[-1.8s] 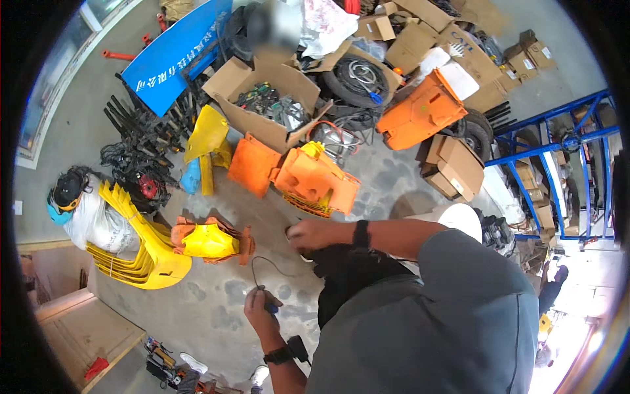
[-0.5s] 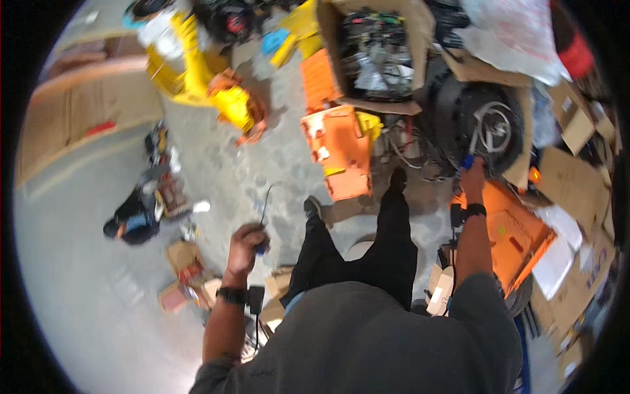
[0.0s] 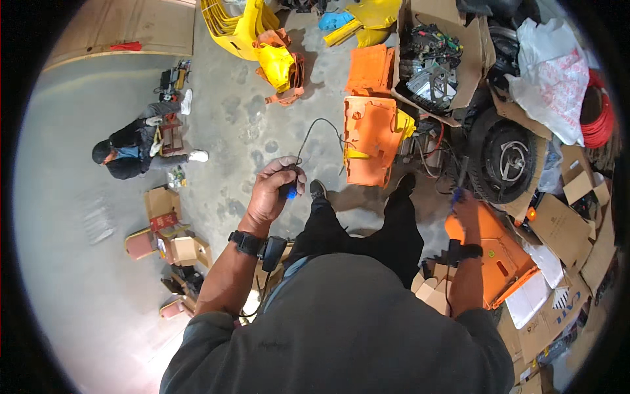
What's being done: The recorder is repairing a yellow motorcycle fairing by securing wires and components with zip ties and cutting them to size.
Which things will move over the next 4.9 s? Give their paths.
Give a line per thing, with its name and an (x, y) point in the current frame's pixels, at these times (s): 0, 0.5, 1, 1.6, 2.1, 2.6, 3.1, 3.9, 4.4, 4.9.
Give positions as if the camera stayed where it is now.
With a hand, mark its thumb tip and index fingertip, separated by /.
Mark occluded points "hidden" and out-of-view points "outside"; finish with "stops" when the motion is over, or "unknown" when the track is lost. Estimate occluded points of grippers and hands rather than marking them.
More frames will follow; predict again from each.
blue-handled scissors: (459, 191) (201, 221) (195, 229) (178, 256) (189, 259) (191, 263) (190, 260) (183, 273) (182, 266) (225, 256)
thin black wire: (321, 120) (204, 141) (182, 162) (222, 189) (224, 202) (217, 195) (209, 210) (223, 223) (204, 216) (233, 224)
black switch with blue button: (288, 189) (207, 204) (194, 223) (208, 237) (208, 246) (210, 248) (210, 244) (218, 250) (211, 249) (217, 231)
left hand: (290, 173)/(298, 162) (205, 196)/(207, 184) (187, 212)/(187, 202) (198, 216)/(201, 209) (202, 226)/(206, 215) (204, 228)/(209, 222) (201, 228)/(208, 212) (209, 235)/(220, 224) (205, 236)/(216, 230) (211, 215)/(224, 201)
right hand: (454, 203)/(455, 189) (272, 228)/(266, 200) (244, 235)/(240, 202) (234, 257)/(209, 219) (238, 250)/(213, 223) (238, 248)/(227, 232) (234, 246)/(229, 236) (236, 264)/(235, 248) (234, 260)/(231, 241) (274, 240)/(287, 215)

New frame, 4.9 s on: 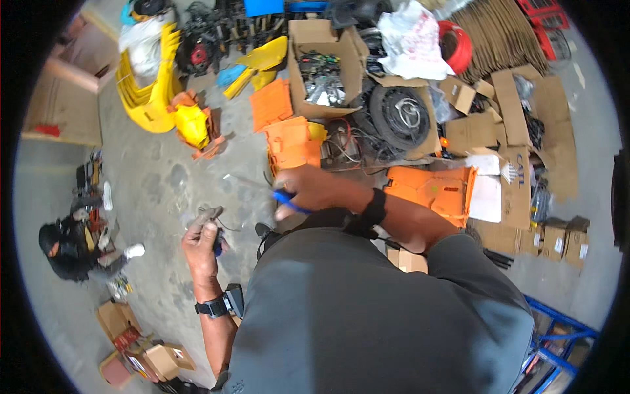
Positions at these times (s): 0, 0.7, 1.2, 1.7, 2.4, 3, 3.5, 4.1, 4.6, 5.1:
blue-handled scissors: (273, 192) (260, 205) (251, 223) (256, 230) (252, 232) (281, 202) (389, 154) (393, 142) (394, 133) (394, 133)
thin black wire: (232, 229) (243, 176) (239, 179) (238, 200) (233, 176) (260, 159) (300, 153) (307, 151) (241, 166) (170, 222)
black switch with blue button: (218, 245) (243, 226) (227, 238) (224, 240) (219, 243) (245, 216) (296, 190) hidden hidden hidden
left hand: (209, 222)/(214, 212) (240, 203)/(247, 201) (221, 221)/(230, 213) (243, 226)/(247, 221) (212, 232)/(219, 220) (248, 198)/(248, 193) (295, 178)/(300, 173) (308, 177)/(313, 174) (245, 194)/(250, 182) (158, 236)/(161, 225)
right hand: (281, 219)/(282, 194) (283, 225)/(273, 201) (271, 235)/(260, 214) (281, 235)/(269, 217) (270, 236)/(258, 221) (282, 222)/(283, 203) (386, 148)/(390, 150) (390, 139)/(392, 139) (258, 182)/(253, 177) (177, 216)/(181, 214)

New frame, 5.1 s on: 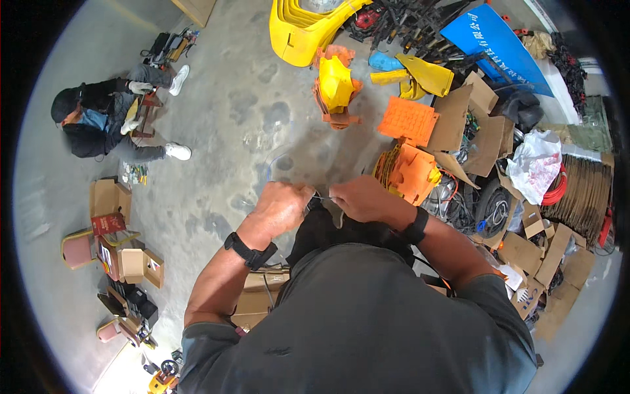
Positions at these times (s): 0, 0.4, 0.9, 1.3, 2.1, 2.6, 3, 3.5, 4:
thin black wire: (323, 198) (366, 140) (333, 104) (341, 76) (354, 81) (332, 92) (322, 102) (307, 106) (315, 115)
black switch with blue button: hidden (247, 130) (299, 132) (303, 133) (303, 133) hidden hidden hidden hidden
left hand: (295, 202)/(307, 193) (257, 133)/(259, 124) (303, 133)/(299, 126) (301, 112)/(301, 115) (306, 111)/(307, 111) (310, 93)/(311, 94) (316, 97)/(319, 99) (307, 92)/(308, 96) (318, 95)/(318, 95)
right hand: (338, 199)/(339, 198) (370, 141)/(371, 141) (339, 108)/(335, 109) (342, 82)/(338, 81) (355, 78)/(354, 77) (333, 91)/(332, 91) (327, 103)/(328, 101) (331, 83)/(337, 73) (331, 87)/(335, 81)

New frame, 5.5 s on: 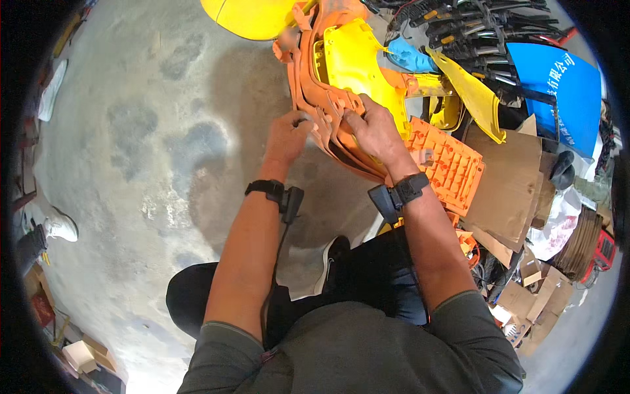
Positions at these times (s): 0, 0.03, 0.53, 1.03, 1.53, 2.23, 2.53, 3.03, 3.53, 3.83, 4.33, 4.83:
thin black wire: hidden hidden hidden hidden hidden (301, 161) (289, 159) (296, 157) (305, 162) (299, 164) (308, 162) (315, 161)
left hand: (308, 125)/(307, 123) (308, 125)/(306, 124) (304, 123)/(307, 123) (307, 128)/(311, 118) (309, 133)/(315, 114) (308, 132)/(308, 110) (303, 128)/(305, 109) (302, 129)/(306, 111) (306, 132)/(315, 116) (302, 134)/(310, 122) (303, 139)/(310, 122) (309, 145)/(312, 130)
right hand: (347, 113)/(355, 99) (347, 113)/(355, 98) (344, 114)/(353, 97) (348, 109)/(356, 93) (347, 110)/(354, 96) (348, 109)/(352, 93) (348, 109)/(351, 95) (352, 109)/(355, 92) (352, 117)/(356, 100) (350, 118)/(353, 103) (351, 121)/(352, 109) (352, 128)/(352, 109)

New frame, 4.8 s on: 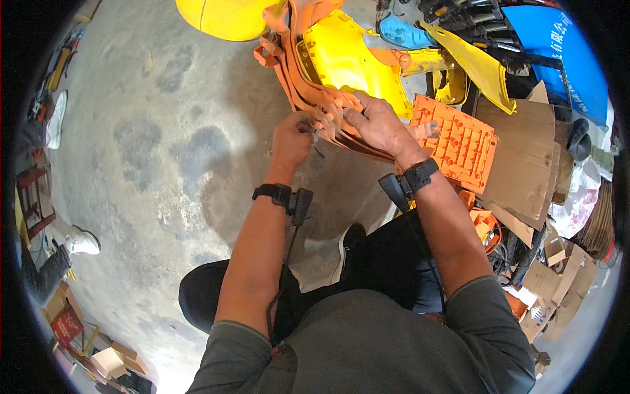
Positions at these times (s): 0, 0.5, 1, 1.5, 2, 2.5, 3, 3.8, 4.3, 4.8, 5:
thin black wire: (318, 151) (318, 153) (320, 152) hidden hidden hidden (334, 140) (336, 147) (335, 151) (331, 151) (329, 156)
left hand: (310, 135)/(312, 120) (310, 130)/(310, 117) (311, 127)/(308, 121) (316, 118)/(318, 130) (327, 123)/(321, 126) (328, 125)/(324, 127) (325, 126)/(326, 122) (328, 128)/(331, 127) (329, 128)/(333, 127) (330, 129)/(331, 127) (326, 127)/(325, 124)
right hand: (349, 113)/(348, 93) (350, 111)/(351, 95) (348, 112)/(352, 93) (351, 110)/(349, 96) (361, 109)/(363, 95) (367, 126)/(369, 111) (343, 149)/(339, 136) (339, 132)/(338, 137) (342, 148)/(340, 145) (325, 142)/(327, 141) (327, 146)/(324, 146)

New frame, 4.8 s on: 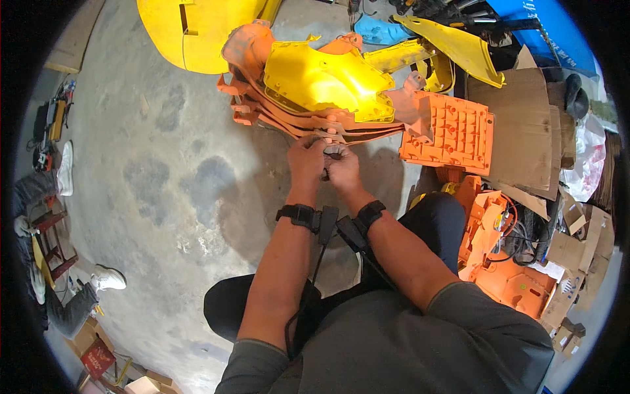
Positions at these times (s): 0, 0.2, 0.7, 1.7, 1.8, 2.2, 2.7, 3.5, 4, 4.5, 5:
thin black wire: (327, 163) (326, 167) (323, 179) (327, 188) (327, 188) (330, 190) (337, 188) (333, 182) (332, 172) (346, 179) (354, 182)
left hand: (321, 142)/(322, 139) (317, 140)/(316, 137) (321, 148)/(322, 143) (322, 141)/(323, 141) (322, 141)/(322, 140) (323, 141)/(323, 137) (322, 141)/(323, 140) (325, 139)/(324, 139) (321, 136)/(322, 136) (324, 135)/(321, 130) (320, 127)/(318, 123)
right hand: (320, 155)/(322, 153) (322, 158)/(320, 158) (324, 155)/(321, 156) (335, 153)/(330, 155) (334, 153)/(326, 154) (335, 154)/(328, 157) (330, 150)/(326, 155) (334, 148)/(331, 148) stops

